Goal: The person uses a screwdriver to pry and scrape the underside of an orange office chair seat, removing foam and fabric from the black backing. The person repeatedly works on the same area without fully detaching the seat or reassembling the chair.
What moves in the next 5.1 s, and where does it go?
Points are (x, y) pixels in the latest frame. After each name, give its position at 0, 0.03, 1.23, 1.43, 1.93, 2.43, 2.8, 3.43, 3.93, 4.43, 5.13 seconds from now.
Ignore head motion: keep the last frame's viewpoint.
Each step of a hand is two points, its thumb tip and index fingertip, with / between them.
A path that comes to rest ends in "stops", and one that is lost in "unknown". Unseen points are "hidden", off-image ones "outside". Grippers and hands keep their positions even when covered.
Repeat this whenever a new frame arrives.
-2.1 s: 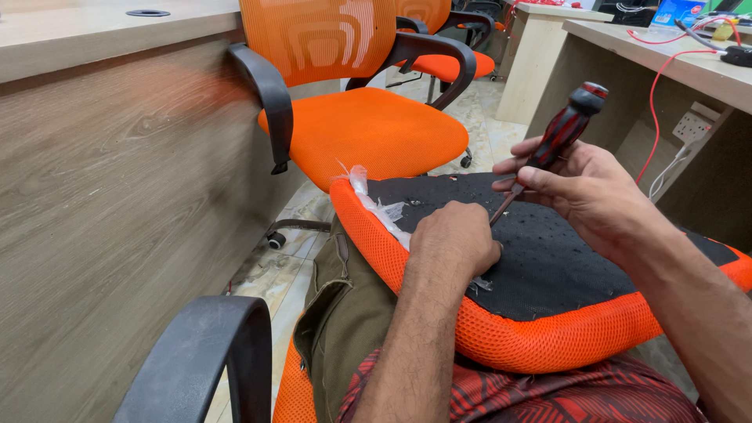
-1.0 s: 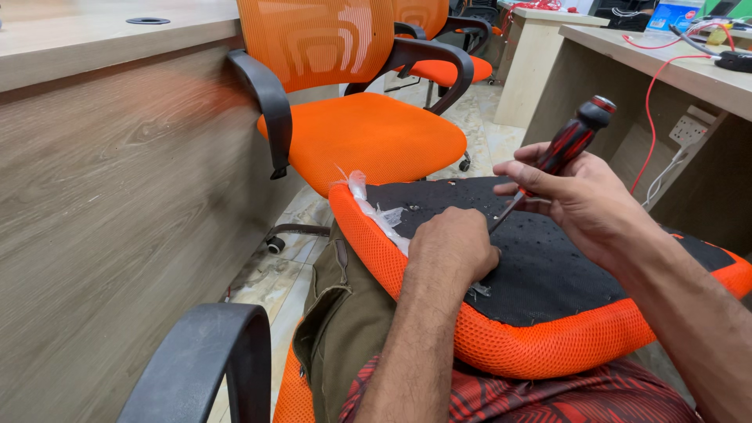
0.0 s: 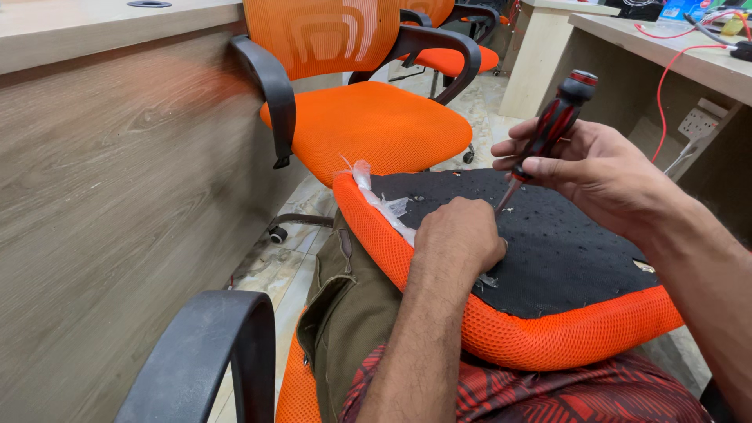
red and black screwdriver: (544, 140) (544, 140) (551, 146) (551, 144) (545, 149) (549, 85) (517, 131) (519, 142) (471, 150) (525, 155) (572, 170)
detached orange chair seat with black backing: (538, 258) (538, 259) (539, 260) (539, 260) (535, 258) (535, 258) (535, 258) (535, 258) (535, 258) (534, 262) (550, 269)
left hand: (497, 251)/(483, 240) (497, 251)/(483, 240) (500, 251)/(482, 242) (500, 251)/(483, 240) (478, 217)/(465, 194) (576, 95)/(525, 87) (533, 142)/(507, 132) (523, 172)/(499, 161) (488, 198)/(468, 192) (493, 227)/(489, 206) (508, 251)/(485, 231)
right hand: (524, 162)/(518, 134) (524, 163)/(518, 137) (535, 151)/(545, 133) (548, 147)/(532, 117) (531, 157)/(520, 152) (493, 194)/(489, 179) (497, 215)/(494, 214) (500, 217)/(503, 212) (488, 216)/(484, 208) (526, 169)/(504, 164) (547, 181)/(543, 157)

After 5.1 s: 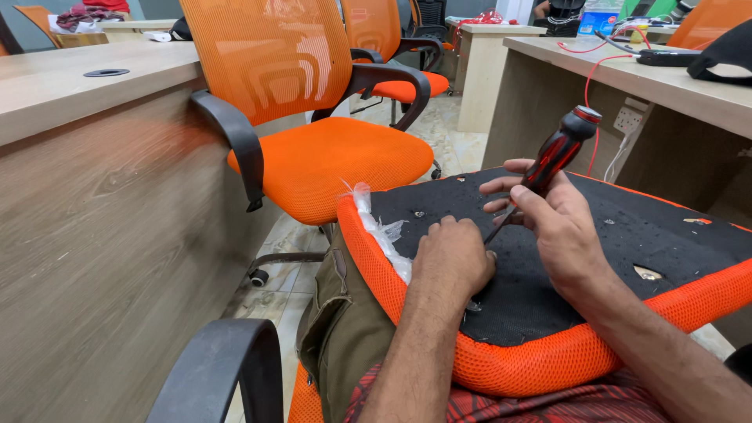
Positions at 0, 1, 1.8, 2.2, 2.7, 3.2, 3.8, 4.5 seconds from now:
red and black screwdriver: (539, 175) (506, 159) (538, 162) (551, 174) (551, 178) (524, 160) (543, 161) (537, 161)
left hand: (492, 259)/(467, 242) (475, 253)/(475, 245) (480, 258)/(474, 245) (479, 259)/(473, 244) (477, 255)/(473, 245) (474, 254)/(474, 248) (469, 254)/(473, 250) (476, 255)/(473, 244)
right hand: (518, 188)/(510, 166) (494, 178)/(491, 159) (522, 167)/(517, 149) (530, 165)/(529, 161) (533, 179)/(529, 167) (510, 174)/(512, 164) (525, 172)/(532, 158) (517, 174)/(523, 158)

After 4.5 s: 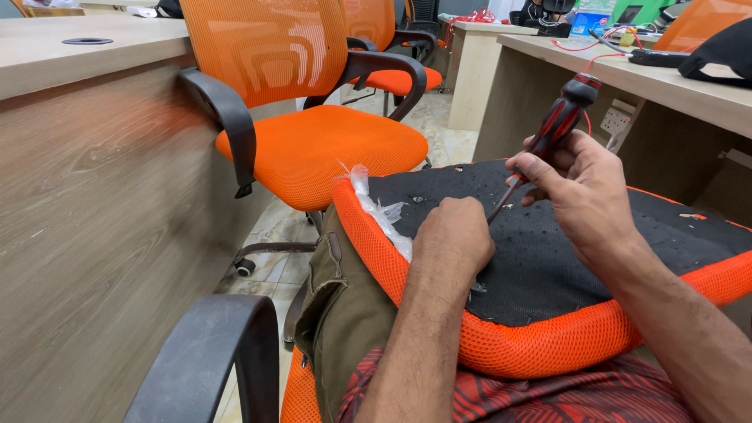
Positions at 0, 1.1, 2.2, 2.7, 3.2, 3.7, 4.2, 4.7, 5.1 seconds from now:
red and black screwdriver: (544, 145) (541, 146) (529, 143) (541, 145) (542, 146) (546, 148) (546, 149) (542, 148) (533, 143)
right hand: (523, 157)/(529, 142) (521, 163)/(526, 147) (511, 164)/(506, 143) (517, 161)/(513, 150) (515, 166)/(518, 154) (515, 164)/(523, 154) (518, 166)/(524, 156) (516, 165)/(517, 158) (513, 163)/(505, 146)

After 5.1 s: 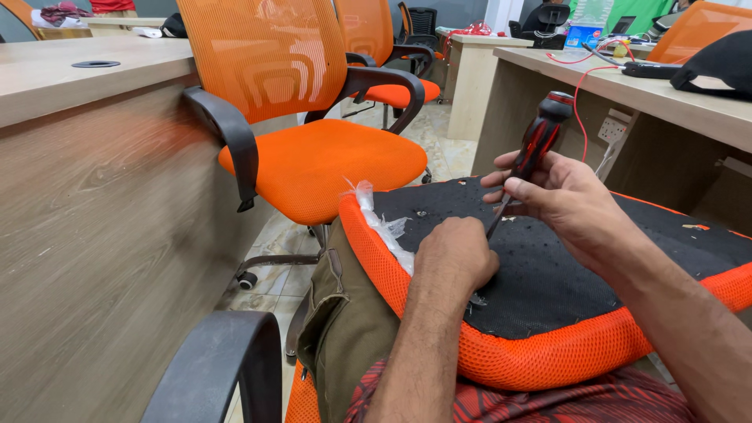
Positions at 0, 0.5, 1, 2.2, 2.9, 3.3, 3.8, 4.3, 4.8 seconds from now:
detached orange chair seat with black backing: (536, 273) (536, 271) (534, 270) (520, 277) (507, 278) (508, 278) (515, 278) stops
left hand: (483, 260)/(475, 246) (474, 252)/(473, 245) (471, 250)/(474, 244) (382, 237)/(353, 244) (509, 274)/(488, 260) (498, 277)/(481, 264) (502, 275)/(476, 259) (500, 278)/(474, 257) (503, 279)/(471, 267)
right hand: (508, 180)/(501, 163) (510, 178)/(511, 168) (504, 172)/(515, 157) (526, 168)/(519, 173) (524, 171)/(515, 151) (524, 171)/(525, 152) (526, 179)/(515, 149) (516, 180)/(510, 155) (523, 171)/(532, 161)

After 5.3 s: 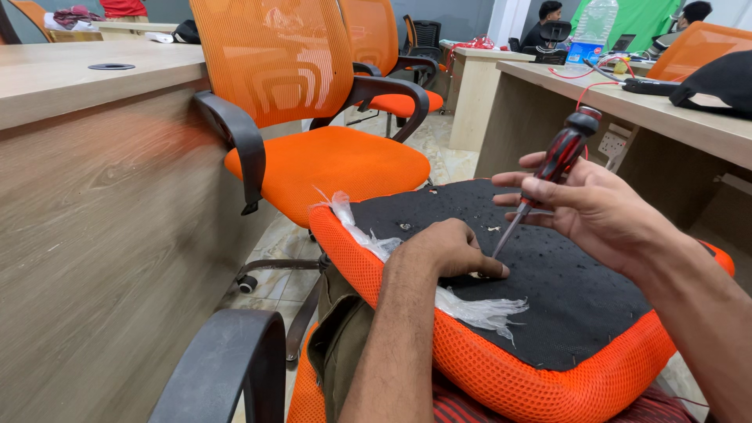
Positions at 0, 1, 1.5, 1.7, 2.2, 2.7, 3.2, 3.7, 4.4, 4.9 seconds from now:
red and black screwdriver: (545, 179) (544, 176) (535, 175) (543, 176) (547, 178) (547, 179) (551, 180) (549, 178) (548, 180) (562, 191)
right hand: (524, 180)/(517, 159) (533, 188)/(521, 170) (518, 197)/(516, 183) (526, 185)/(515, 166) (533, 189)/(522, 163) (537, 187)/(525, 171) (536, 189)/(534, 180) (528, 193)/(540, 176) (553, 175)/(526, 173) (558, 185)/(547, 178)

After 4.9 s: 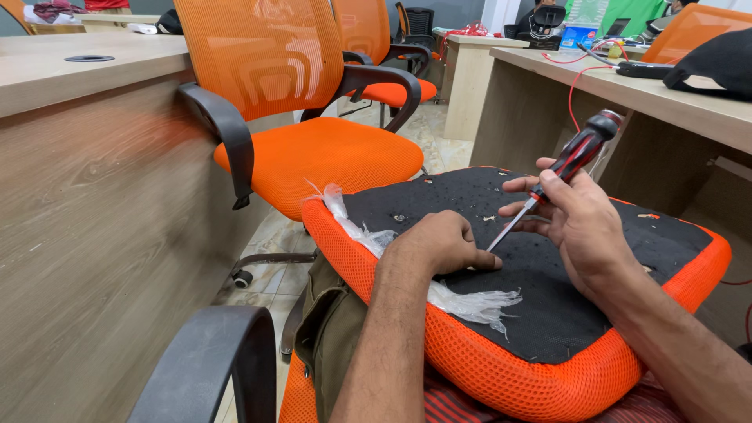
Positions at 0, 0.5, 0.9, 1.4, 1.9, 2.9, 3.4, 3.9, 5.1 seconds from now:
red and black screwdriver: (555, 177) (551, 173) (564, 181) (561, 187) (566, 183) (545, 172) (536, 160) (534, 164) (545, 166)
right hand: (550, 171)/(540, 165) (555, 173)/(533, 159) (547, 174)/(542, 168) (536, 181)/(540, 177) (552, 176)/(546, 168) (528, 178)/(522, 158) (517, 173)/(519, 159) (514, 174)/(517, 161) (540, 169)/(540, 142)

